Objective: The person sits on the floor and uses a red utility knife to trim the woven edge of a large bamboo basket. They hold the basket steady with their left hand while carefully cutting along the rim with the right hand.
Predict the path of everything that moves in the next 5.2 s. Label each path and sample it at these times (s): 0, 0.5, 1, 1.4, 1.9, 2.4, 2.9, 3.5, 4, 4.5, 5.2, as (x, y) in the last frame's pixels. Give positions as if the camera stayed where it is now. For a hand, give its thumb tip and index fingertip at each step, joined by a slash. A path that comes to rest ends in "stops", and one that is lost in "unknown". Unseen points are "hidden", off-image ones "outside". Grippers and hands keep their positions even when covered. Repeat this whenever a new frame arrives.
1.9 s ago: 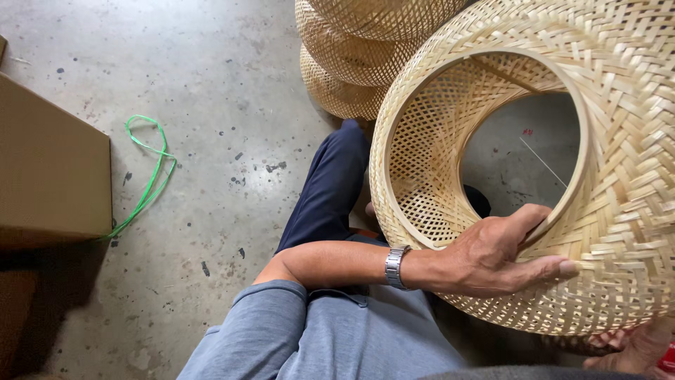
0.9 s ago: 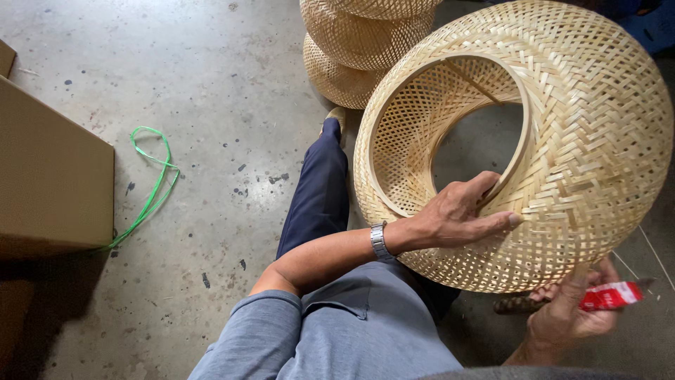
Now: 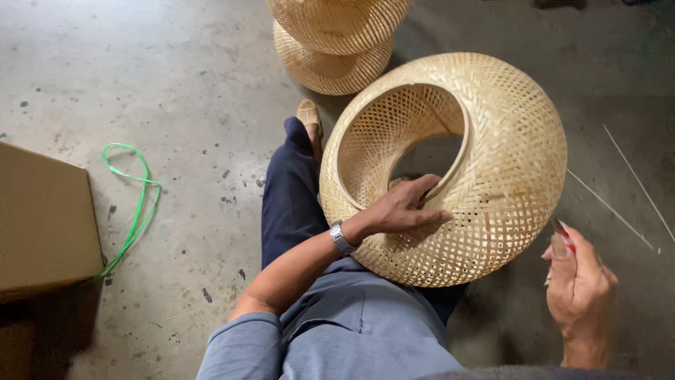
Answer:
large woven bamboo basket: (444, 169) (447, 144) (444, 140) (446, 141) (431, 154) (429, 158) (432, 157) (425, 158) (440, 176) (437, 173) (414, 182)
red knife with long wooden handle: (566, 241) (513, 220) (504, 221) (496, 218) (481, 194) (488, 185) (492, 183) (483, 187) (487, 225) (522, 242) outside
left hand: (448, 216)/(444, 191) (439, 211)/(448, 183) (439, 200)/(447, 185) (444, 202)/(444, 187) (436, 203)/(427, 194) (440, 211)/(433, 198) (444, 213)/(437, 198) (440, 209)/(432, 195) (442, 220)/(431, 209) (437, 220)/(430, 212) (411, 218)/(407, 211)
right hand: (556, 240)/(555, 228) (510, 231)/(517, 218) (504, 233)/(511, 220) (494, 229)/(499, 214) (471, 198)/(474, 177) (472, 189)/(476, 168) (469, 189)/(469, 160) (467, 188)/(475, 172) (477, 225)/(480, 205) (514, 244)/(517, 225) outside

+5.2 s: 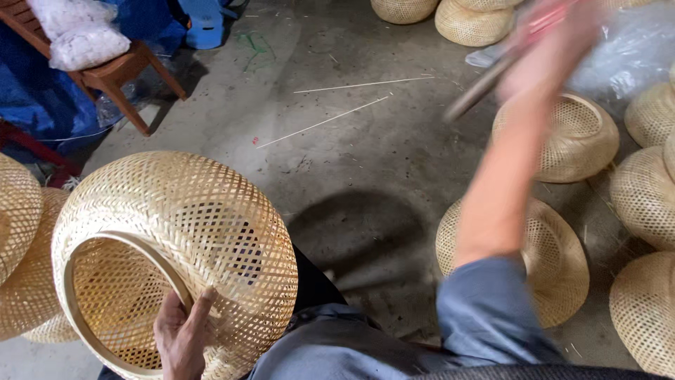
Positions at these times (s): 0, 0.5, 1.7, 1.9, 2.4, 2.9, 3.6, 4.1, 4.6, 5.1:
large woven bamboo basket: (175, 272) (175, 259) (163, 233) (165, 231) (164, 225) (155, 236) (148, 239) (154, 243) (149, 228) (154, 233)
red knife with long wooden handle: (538, 30) hidden (242, 255) (240, 255) (235, 254) outside (121, 379) (141, 362) (207, 247) (221, 255)
left hand: (207, 292)/(204, 289) (206, 287)/(204, 282) (222, 277)/(205, 262) (225, 276)/(208, 264) (225, 272)/(207, 256) (210, 279)/(200, 272) (189, 294)/(186, 274) (190, 292)/(189, 271) (206, 270)/(194, 260) (212, 274)/(198, 261)

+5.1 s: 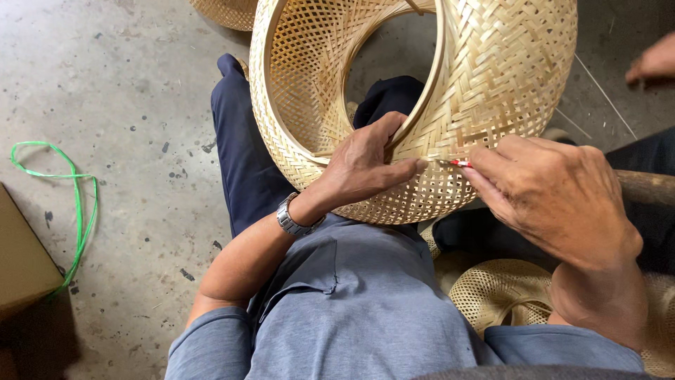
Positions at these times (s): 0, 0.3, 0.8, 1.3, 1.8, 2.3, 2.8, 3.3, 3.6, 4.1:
red knife with long wooden handle: (461, 164) (467, 163) (464, 163) (460, 158) (464, 164) (484, 177) (478, 178) (485, 178) (470, 173) (466, 163)
left hand: (423, 165)/(409, 134) (427, 166)/(416, 131) (431, 165)/(419, 136) (427, 158)/(418, 126) (428, 150)/(417, 128) (430, 159)/(419, 132) (429, 158)/(419, 132) stops
right hand: (463, 173)/(481, 166) (471, 174)/(488, 168) (476, 173)/(495, 171) (479, 168)/(484, 162) (479, 160)/(481, 139) (484, 187)/(495, 160) (477, 193)/(490, 165) (457, 175)/(455, 153) (453, 173)/(443, 150) (452, 166)/(445, 148)

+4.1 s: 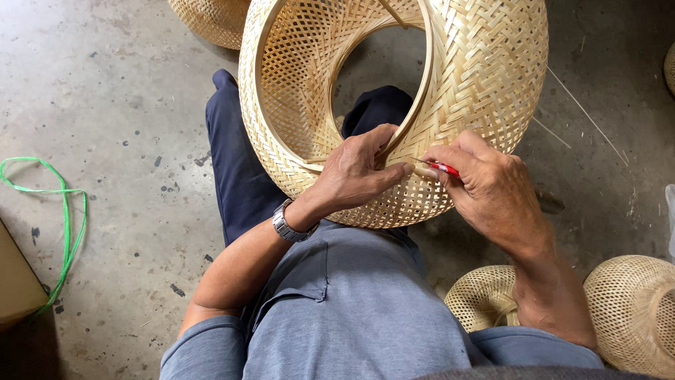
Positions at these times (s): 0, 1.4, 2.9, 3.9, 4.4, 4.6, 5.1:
large woven bamboo basket: (394, 76) (398, 57) (389, 71) stops
red knife with long wooden handle: (445, 168) (526, 164) (451, 164) (441, 168) (436, 163) (438, 162) (483, 169)
left hand: (408, 169)/(404, 140) (422, 134)/(433, 94) (407, 155)/(414, 107) (405, 157)/(414, 110) (406, 157)/(416, 110) (407, 158)/(417, 110) (397, 149)/(415, 109)
right hand: (433, 172)/(425, 154) (495, 148)/(519, 110) (457, 172)/(477, 179) (446, 178)/(473, 182) (454, 167)/(466, 167) (450, 170)/(469, 178) (468, 174)/(486, 152)

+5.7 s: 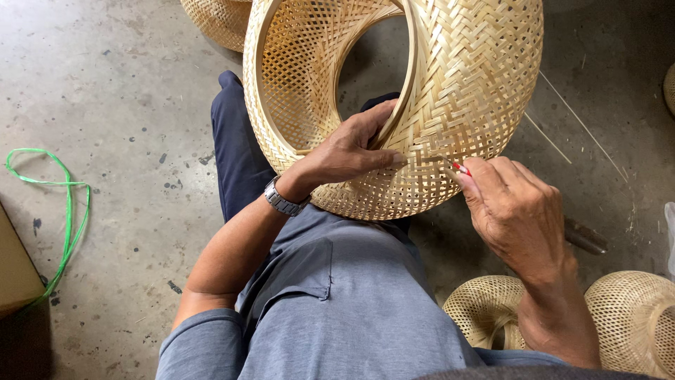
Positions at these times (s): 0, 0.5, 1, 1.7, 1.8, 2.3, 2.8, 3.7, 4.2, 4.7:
red knife with long wooden handle: (462, 169) (457, 163) (445, 160) (460, 172) (459, 169) (449, 168) (443, 166) (542, 147) (445, 163) (435, 157)
left hand: (404, 160)/(419, 104) (410, 150)/(410, 125) (409, 150)/(409, 123) (408, 149)/(409, 123) (407, 150)/(406, 124) (407, 148)/(405, 125) (407, 149)/(405, 126) (414, 140)/(410, 122) (410, 146)/(406, 124) (409, 149)/(411, 119)
right hand: (455, 178)/(466, 167) (452, 177)/(468, 151) (441, 179)/(452, 139) (444, 166)/(436, 135) (444, 165)/(437, 134) (433, 181)/(439, 122) (433, 177)/(424, 133) (525, 141)/(542, 120) (444, 179)/(451, 155) (438, 171)/(458, 167)

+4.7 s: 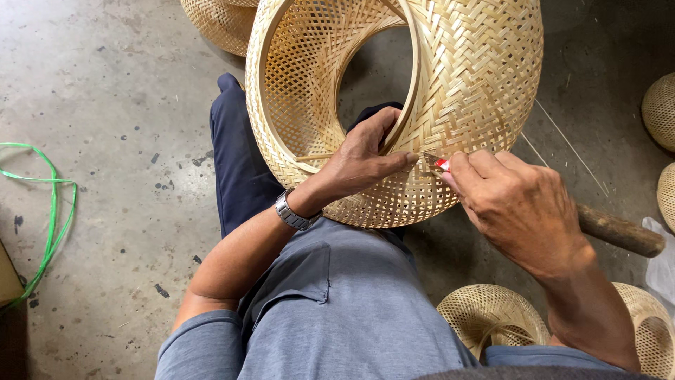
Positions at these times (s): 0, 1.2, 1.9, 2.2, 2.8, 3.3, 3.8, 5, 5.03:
large woven bamboo basket: (394, 78) (407, 66) (393, 73) (394, 75) (387, 75) (387, 73) (390, 75) (397, 77) (396, 77)
red knife with long wooden handle: (444, 165) (522, 169) (486, 168) (456, 169) (474, 157) (480, 154) (455, 158) stops
left hand: (417, 156)/(419, 127) (420, 164)/(423, 118) (413, 140)/(411, 128) (415, 144)/(414, 131) (412, 144)/(413, 132) (412, 144)/(412, 110) (414, 147)/(413, 113) (414, 147)/(412, 126) (414, 147)/(412, 126)
right hand: (446, 178)/(466, 175) (493, 170)/(525, 126) (482, 178)/(491, 141) (439, 182)/(454, 116) (448, 160)/(446, 122) (473, 166)/(477, 117) (445, 177)/(441, 115) (451, 183)/(471, 148) (449, 183)/(472, 150)

